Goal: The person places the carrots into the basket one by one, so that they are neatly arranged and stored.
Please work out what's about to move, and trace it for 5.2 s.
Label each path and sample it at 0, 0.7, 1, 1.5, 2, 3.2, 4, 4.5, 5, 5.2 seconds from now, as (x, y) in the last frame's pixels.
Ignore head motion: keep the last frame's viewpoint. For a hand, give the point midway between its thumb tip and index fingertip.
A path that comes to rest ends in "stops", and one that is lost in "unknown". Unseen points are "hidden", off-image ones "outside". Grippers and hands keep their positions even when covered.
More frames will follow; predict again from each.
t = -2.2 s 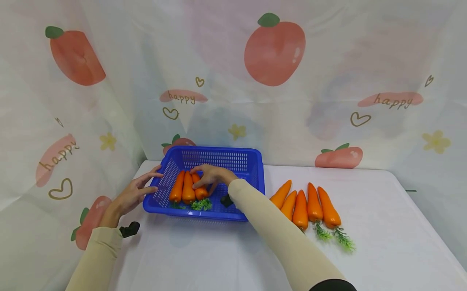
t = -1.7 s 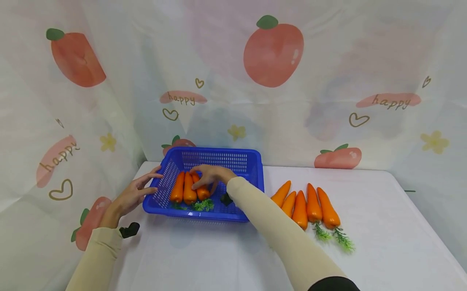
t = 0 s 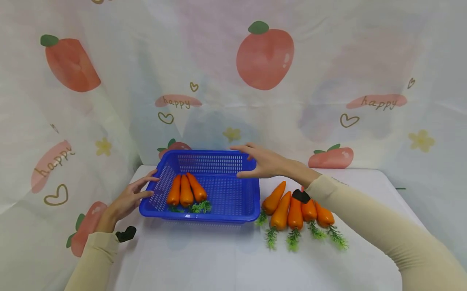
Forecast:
orange carrot with green leaves: (323, 213) (323, 213) (323, 213) (323, 213) (323, 213) (322, 208) (324, 201) (325, 176) (320, 164) (311, 162)
right hand: (242, 162) (307, 169) (318, 175) (322, 185) (323, 197) (324, 201) (325, 195) (328, 170) (324, 159) (314, 157)

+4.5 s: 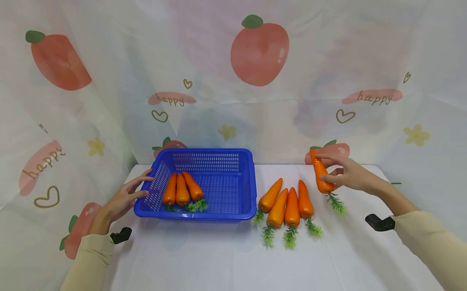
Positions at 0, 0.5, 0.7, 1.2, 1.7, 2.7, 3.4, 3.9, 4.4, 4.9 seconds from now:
orange carrot with green leaves: (321, 173) (316, 161) (307, 159) (271, 153) (239, 156) (205, 176) (204, 186) stops
right hand: (324, 167) (320, 156) (311, 154) (274, 149) (239, 152) (207, 172) (206, 180) stops

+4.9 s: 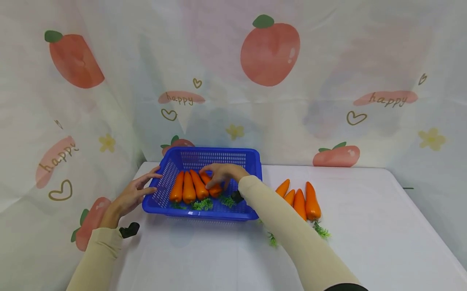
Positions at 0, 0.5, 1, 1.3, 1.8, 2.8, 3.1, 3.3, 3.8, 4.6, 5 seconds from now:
right hand: (211, 180) (211, 176) (217, 165) (230, 161) (269, 163) (313, 179) (314, 186) (314, 189) (314, 193) stops

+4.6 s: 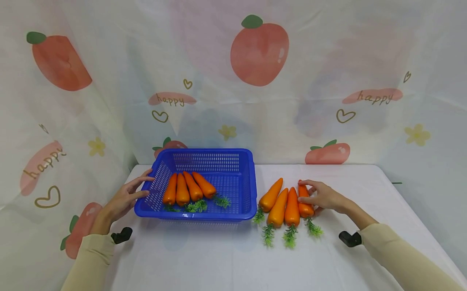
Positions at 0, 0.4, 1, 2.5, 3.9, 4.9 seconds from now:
orange carrot with green leaves: (305, 200) (305, 200) (308, 191) (296, 154) (220, 168) (216, 182)
right hand: (306, 192) (306, 192) (308, 183) (299, 148) (220, 163) (216, 177)

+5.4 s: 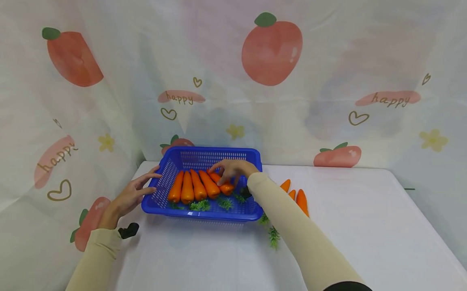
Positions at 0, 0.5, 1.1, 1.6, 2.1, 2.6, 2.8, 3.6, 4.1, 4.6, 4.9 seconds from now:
orange carrot with green leaves: (302, 202) (302, 202) (302, 202) (302, 202) (302, 202) (302, 202) (302, 202) (302, 202) (302, 202) (302, 202) (311, 217)
right hand: (221, 178) (221, 179) (220, 179) (221, 177) (231, 168) (267, 169) (284, 173) (307, 186) (305, 192) (305, 198) (305, 201)

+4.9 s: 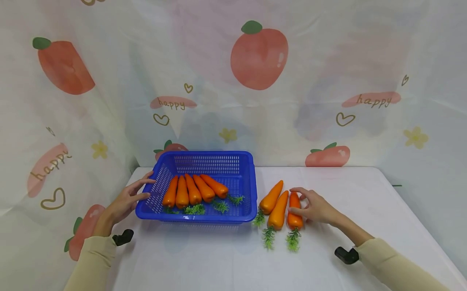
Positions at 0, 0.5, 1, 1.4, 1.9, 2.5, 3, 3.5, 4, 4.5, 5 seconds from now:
orange carrot with green leaves: (295, 211) (294, 211) (294, 211) (295, 211) (298, 201) (299, 170) (297, 160) (275, 155) (239, 153) (211, 159) (185, 171)
right hand: (297, 200) (297, 203) (296, 203) (296, 203) (299, 195) (303, 165) (301, 155) (278, 151) (241, 150) (212, 155) (187, 167)

